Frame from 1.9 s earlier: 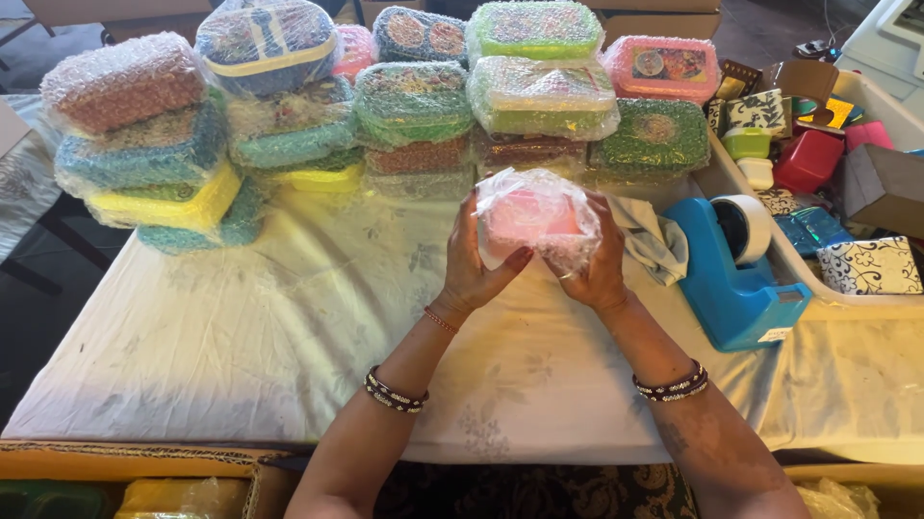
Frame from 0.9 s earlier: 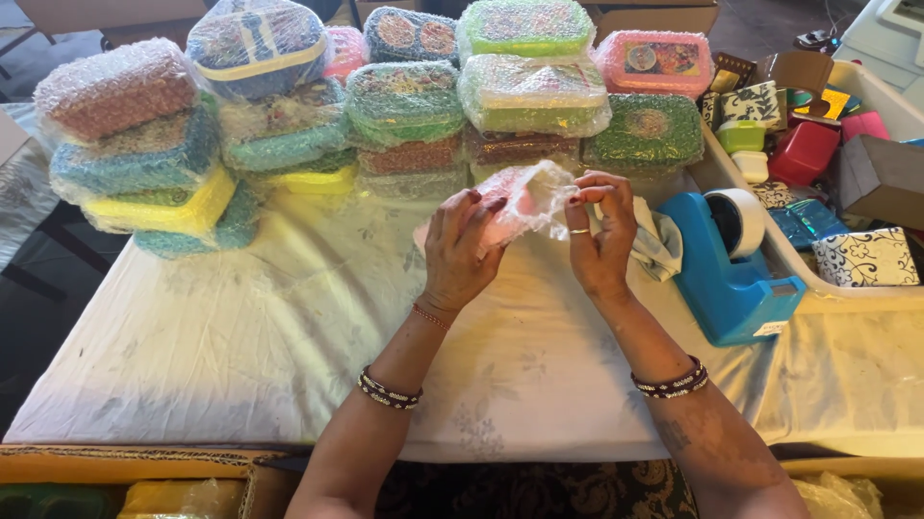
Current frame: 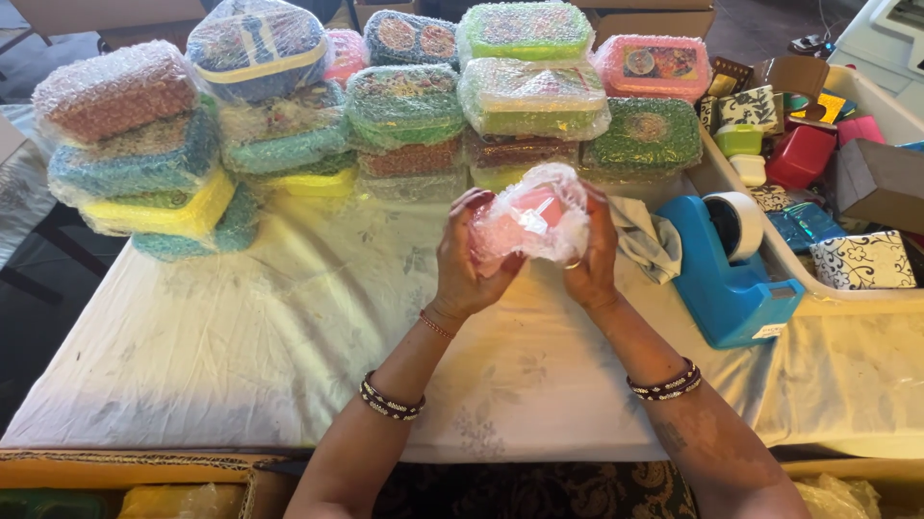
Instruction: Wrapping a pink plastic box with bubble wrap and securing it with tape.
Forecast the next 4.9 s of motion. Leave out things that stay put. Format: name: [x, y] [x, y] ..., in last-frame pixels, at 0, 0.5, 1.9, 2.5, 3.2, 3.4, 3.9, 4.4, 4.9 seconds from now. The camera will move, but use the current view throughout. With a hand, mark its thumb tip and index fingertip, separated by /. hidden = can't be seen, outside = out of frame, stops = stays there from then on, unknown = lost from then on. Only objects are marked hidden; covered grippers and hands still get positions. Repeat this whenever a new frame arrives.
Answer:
left hand: [524, 249]/[483, 193] [522, 239]/[498, 195] [528, 239]/[480, 180] [512, 237]/[492, 192] [518, 230]/[463, 207] [520, 230]/[495, 207] [507, 230]/[496, 223] [489, 237]/[483, 211] [526, 238]/[503, 181]
right hand: [572, 243]/[574, 183] [574, 214]/[582, 187] [558, 213]/[574, 177] [563, 232]/[568, 187] [548, 233]/[561, 190] [545, 236]/[559, 193] [551, 234]/[559, 192] [554, 223]/[554, 181] [541, 238]/[542, 195]

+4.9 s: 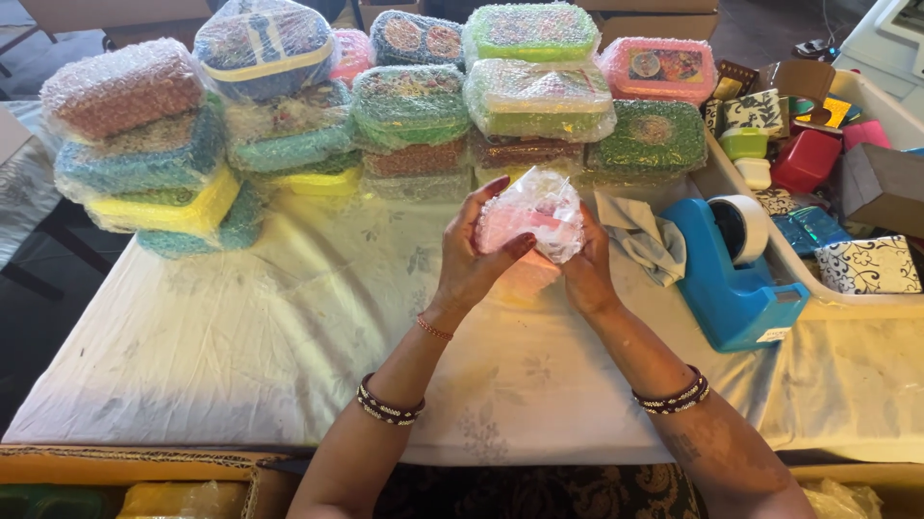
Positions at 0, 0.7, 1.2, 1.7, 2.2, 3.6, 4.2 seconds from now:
pink plastic box in bubble wrap: [528, 229] [524, 240] [526, 239] [523, 239] [519, 237] [512, 217] [508, 207]
left hand: [531, 239]/[508, 181] [518, 235]/[502, 221] [520, 248]/[515, 227] [515, 245]/[525, 236] [515, 239]/[508, 215] [508, 229]/[513, 202] [511, 222]/[510, 192]
right hand: [545, 239]/[546, 196] [522, 254]/[539, 212] [525, 246]/[542, 232] [537, 236]/[550, 228] [538, 237]/[536, 229] [553, 224]/[563, 230] [536, 224]/[527, 228]

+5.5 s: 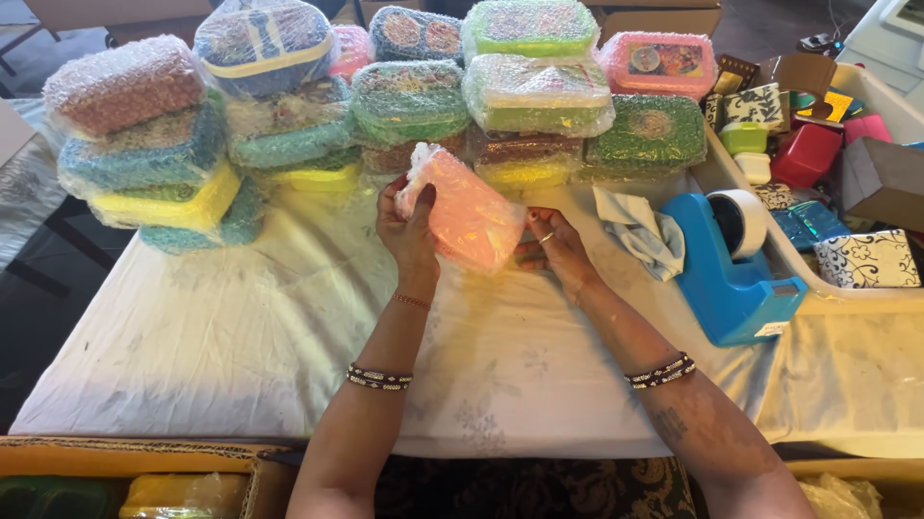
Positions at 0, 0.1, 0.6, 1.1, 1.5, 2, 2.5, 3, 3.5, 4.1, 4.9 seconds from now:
pink plastic box in bubble wrap: [465, 209] [466, 209] [491, 204] [492, 211] [489, 204] [504, 209] [504, 225] [516, 213] [491, 214] [488, 229] [496, 191]
left hand: [429, 188]/[410, 176] [427, 189]/[407, 179] [429, 200]/[427, 181] [439, 195]/[428, 194] [453, 215]/[422, 181] [448, 214]/[436, 177] [473, 210]/[459, 187] [470, 207]/[449, 196] [446, 198]/[446, 198] [427, 194]/[433, 186] [478, 239]/[482, 212]
right hand: [534, 214]/[525, 216] [526, 220]/[526, 215] [534, 226]/[555, 180] [545, 239]/[538, 196] [566, 201]/[547, 199] [546, 213]/[559, 187] [546, 215]/[561, 183] [566, 202]/[564, 191] [551, 210]/[543, 205] [529, 226]/[518, 219] [576, 201]/[544, 200]

